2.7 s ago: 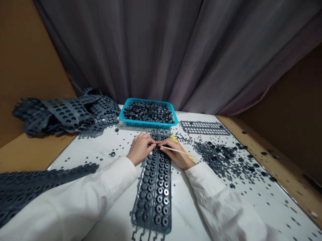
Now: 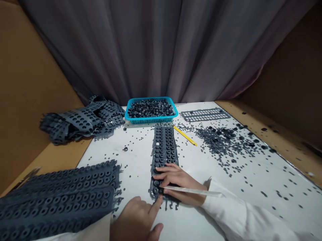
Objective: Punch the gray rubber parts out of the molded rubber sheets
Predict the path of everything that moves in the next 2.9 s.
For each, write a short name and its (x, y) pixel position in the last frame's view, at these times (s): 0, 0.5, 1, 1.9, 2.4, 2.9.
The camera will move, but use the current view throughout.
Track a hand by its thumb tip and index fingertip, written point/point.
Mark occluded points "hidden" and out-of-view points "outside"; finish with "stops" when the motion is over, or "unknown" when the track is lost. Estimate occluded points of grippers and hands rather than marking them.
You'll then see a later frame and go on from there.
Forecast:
thin white stick: (192, 191) (188, 200) (195, 176) (191, 193) (188, 178) (191, 187)
left hand: (157, 222)/(161, 198) (160, 221)/(160, 197) (153, 217)/(161, 197) stops
right hand: (164, 194)/(161, 191) (164, 179)/(159, 179) (172, 168)/(169, 166) (161, 180)/(158, 178) (165, 175)/(163, 172) (165, 165)/(161, 163)

